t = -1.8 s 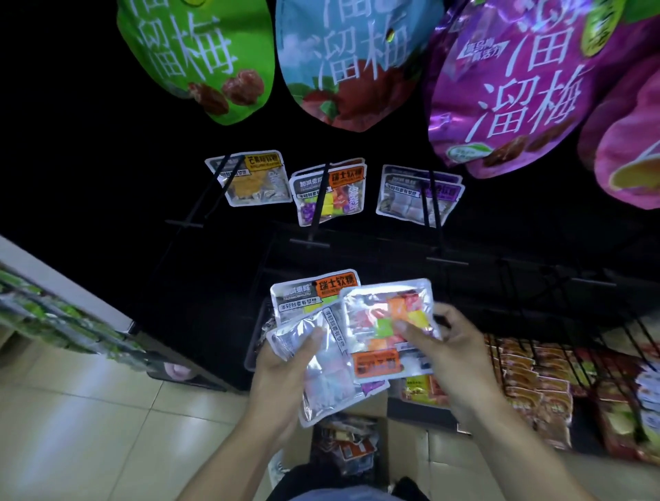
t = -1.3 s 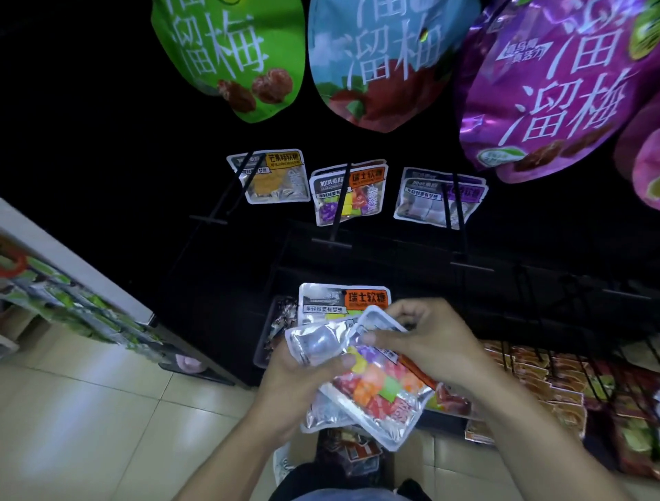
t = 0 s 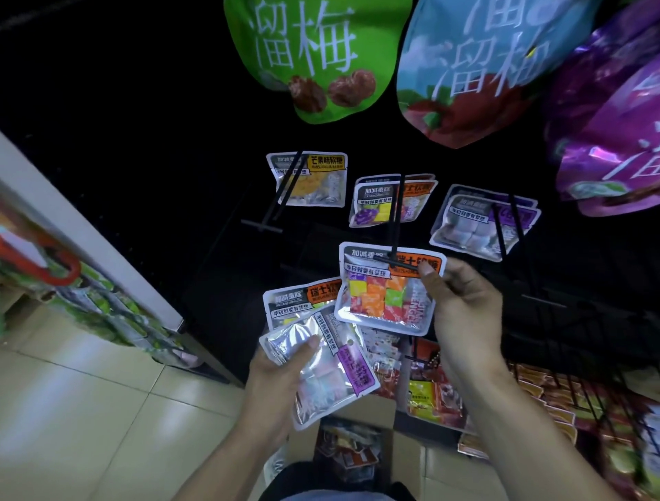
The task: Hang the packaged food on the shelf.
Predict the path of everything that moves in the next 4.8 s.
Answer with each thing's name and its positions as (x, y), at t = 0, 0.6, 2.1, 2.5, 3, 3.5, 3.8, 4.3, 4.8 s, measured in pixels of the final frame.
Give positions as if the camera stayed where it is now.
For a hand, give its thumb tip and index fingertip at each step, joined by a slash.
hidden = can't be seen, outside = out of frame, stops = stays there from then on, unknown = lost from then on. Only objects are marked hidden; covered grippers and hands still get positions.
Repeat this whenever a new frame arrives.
orange-label fruit candy packet: (389, 289) (393, 219) (392, 207) stops
purple-label silver candy packet: (322, 365) (307, 378) (503, 312) (495, 307) (493, 261) (477, 225) stops
orange-label fruit candy packet: (304, 308) (297, 317) (361, 350) (365, 359) (369, 362) (355, 324) (382, 284) (382, 283) (377, 280)
left hand: (318, 345)/(309, 328) (297, 359)/(294, 341) (360, 362)/(347, 338) (360, 374)/(351, 349) (365, 381)/(353, 351) (348, 341)/(340, 312) (363, 287)/(369, 268) (364, 286)/(369, 272) (360, 283)/(365, 269)
right hand: (423, 265)/(418, 264) (421, 205)/(421, 210) (539, 302)/(528, 303) (525, 301)/(518, 297) (521, 245)/(515, 259) (433, 297)/(423, 302) (413, 277)/(412, 279) (411, 279)/(414, 283) (407, 279)/(408, 281)

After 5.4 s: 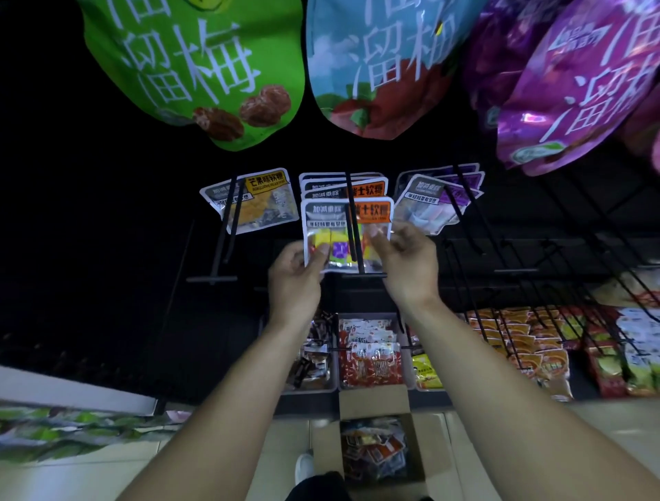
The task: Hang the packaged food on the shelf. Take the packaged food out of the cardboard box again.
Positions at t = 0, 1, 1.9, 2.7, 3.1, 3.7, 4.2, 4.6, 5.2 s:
orange-label fruit candy packet: (348, 234) hidden hidden hidden hidden hidden hidden hidden (340, 216)
blue milk candy packet: hidden hidden hidden (366, 429) (365, 443) (358, 442) (372, 444) (400, 426) (422, 437)
bunch of yellow mango and milk candy packets: hidden hidden hidden hidden hidden hidden (377, 435) (421, 412) (464, 414)
fried-egg gummy bag: hidden hidden hidden hidden hidden hidden hidden (403, 471) outside
left hand: (324, 245)/(324, 247) (377, 390)/(389, 381) (371, 500)/(356, 433) (373, 495)/(354, 432) (350, 462)/(351, 445) (351, 457)/(355, 447) (349, 440)/(340, 428) (389, 450)/(376, 424) outside/(394, 446)
right hand: (370, 227)/(370, 232) (445, 433)/(438, 430) (375, 441)/(371, 417) (388, 449)/(380, 431) (384, 463)/(377, 440) (369, 454)/(357, 435) (384, 449)/(380, 430) (406, 446)/(400, 429) (436, 497)/(416, 431)

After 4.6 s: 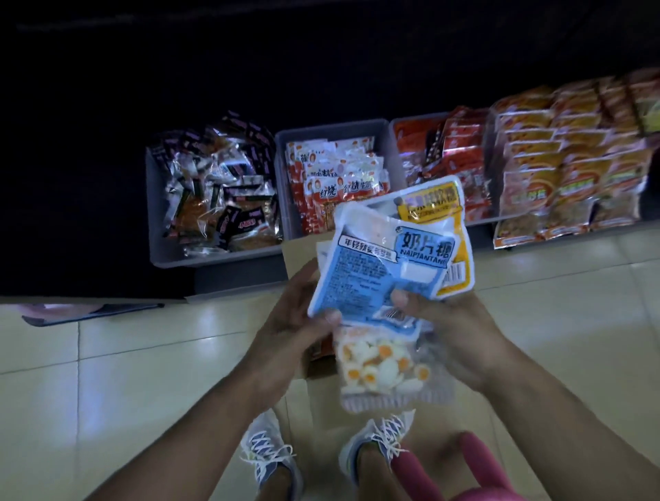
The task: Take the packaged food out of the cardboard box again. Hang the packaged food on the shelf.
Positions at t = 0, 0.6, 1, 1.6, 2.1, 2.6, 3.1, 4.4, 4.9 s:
blue milk candy packet: (379, 271) hidden hidden hidden hidden hidden hidden hidden (233, 411)
bunch of yellow mango and milk candy packets: (428, 232) hidden hidden hidden hidden hidden hidden hidden (199, 369)
fried-egg gummy bag: (387, 356) hidden hidden hidden hidden hidden hidden hidden (172, 349)

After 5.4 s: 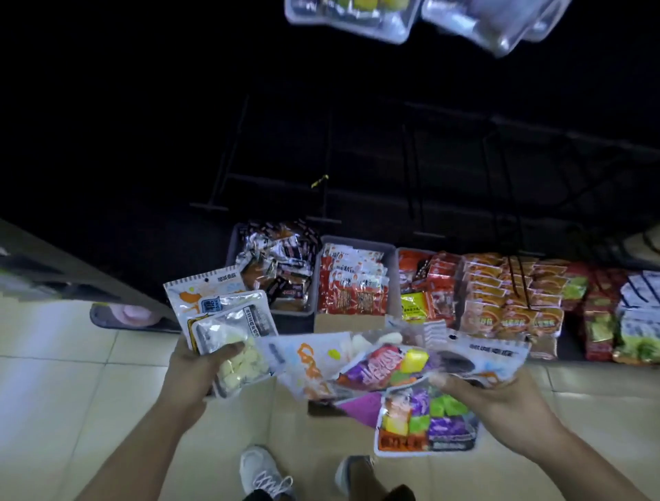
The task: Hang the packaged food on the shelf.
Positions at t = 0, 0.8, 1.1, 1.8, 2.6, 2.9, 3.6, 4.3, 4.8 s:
orange-label fruit candy packet: (427, 418) outside outside outside (405, 473) (433, 423) (484, 312) (373, 27) (366, 155)
pink gummy worm packet: (363, 409) outside outside outside outside outside outside (204, 381) (225, 302)
fried-egg gummy bag: (480, 359) (501, 380) (548, 456) outside (384, 331) (391, 322) (269, 366) (118, 258) (154, 198)
fried-egg gummy bag: (325, 362) outside outside outside outside outside outside outside (258, 405)
orange-label fruit candy packet: (382, 368) (374, 427) (383, 469) (249, 369) (218, 417) (188, 461) outside outside (32, 264)
left hand: (242, 357)/(233, 332) (325, 486)/(308, 429) outside/(347, 470) (242, 442)/(245, 413) unknown
right hand: (433, 381)/(425, 355) outside/(446, 425) outside/(455, 469) outside/(602, 363) (455, 452)/(480, 325) (464, 390)/(462, 307) (517, 228)/(488, 236) outside (404, 221)/(367, 177)

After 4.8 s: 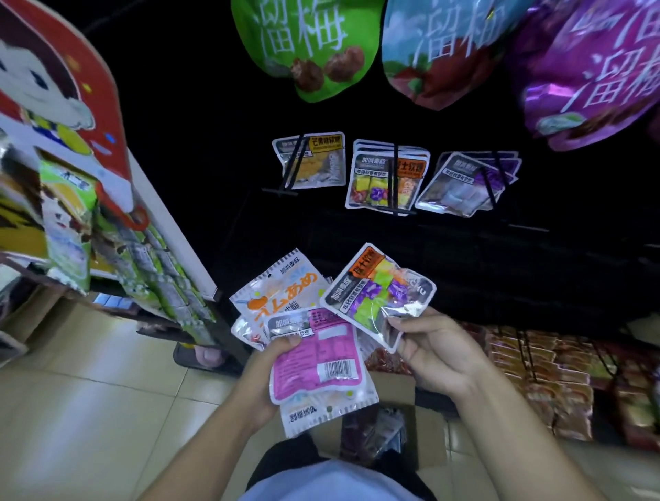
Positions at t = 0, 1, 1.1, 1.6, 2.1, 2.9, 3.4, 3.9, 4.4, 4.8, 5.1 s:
orange-label fruit candy packet: (378, 296) (405, 300) (404, 281) (378, 305) (389, 311) (408, 279) (384, 242) (388, 237) (392, 238) (388, 189) (384, 188)
pink gummy worm packet: (315, 353) (365, 352) (362, 350) (362, 357) (371, 357) (368, 329) (339, 325) (324, 323) (325, 318) (328, 318) (341, 308)
fried-egg gummy bag: (289, 305) (347, 286) (338, 288) (341, 288) (353, 287) (352, 284) (337, 291) (326, 288) (326, 283) (328, 287) (331, 279)
fried-egg gummy bag: (328, 403) (360, 392) (357, 394) (354, 400) (353, 403) (359, 388) (343, 386) (329, 384) (330, 382) (333, 384) (348, 372)
orange-label fruit candy packet: (245, 332) (307, 301) (304, 302) (310, 305) (322, 303) (317, 291) (296, 299) (282, 300) (283, 297) (280, 298) (287, 293)
left hand: (310, 341)/(308, 349) (359, 326)/(357, 326) (356, 327)/(358, 334) (356, 325)/(359, 319) (368, 328)/(348, 293) (360, 318)/(347, 294) (337, 319)/(332, 300) (324, 321)/(326, 305) (325, 317)/(329, 303) (325, 317)/(318, 295) (332, 310)/(323, 289)
right hand: (391, 327)/(379, 303) (421, 294)/(408, 277) (420, 274)/(412, 267) (389, 296)/(396, 307) (403, 306)/(409, 318) (426, 272)/(429, 283) (407, 228)/(405, 231) (409, 226)/(412, 231) (414, 231)/(417, 236) (402, 201)/(415, 200) (337, 325)/(366, 297)

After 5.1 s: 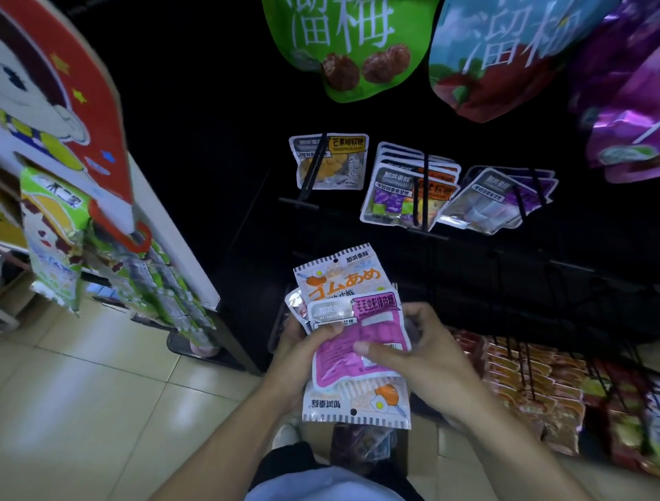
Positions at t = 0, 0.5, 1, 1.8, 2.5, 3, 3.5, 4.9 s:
pink gummy worm packet: (359, 339) (417, 317) (397, 354) (589, 332) (643, 317) (626, 259) (604, 242) (604, 242)
fried-egg gummy bag: (343, 294) (364, 318) (359, 305) (437, 345) (559, 385) (536, 382) (528, 382) (472, 344)
fried-egg gummy bag: (356, 398) (377, 403) (369, 409) (419, 425) (586, 496) (556, 491) (531, 483) (453, 465)
orange-label fruit candy packet: (296, 306) (313, 310) (313, 320) (385, 312) hidden hidden (455, 350) (390, 340)
left hand: (343, 330)/(334, 303) (369, 323)/(357, 305) (368, 330)/(362, 311) (435, 336)/(416, 310) (572, 395)/(514, 354) (532, 389)/(493, 351) (518, 378)/(481, 339) (437, 367)/(410, 353)
right hand: (353, 355)/(383, 321) (430, 323)/(437, 320) (397, 413)/(382, 379) (623, 333)/(611, 329) outside (657, 247)/outside (543, 390)/(526, 344) (486, 341)/(482, 319)

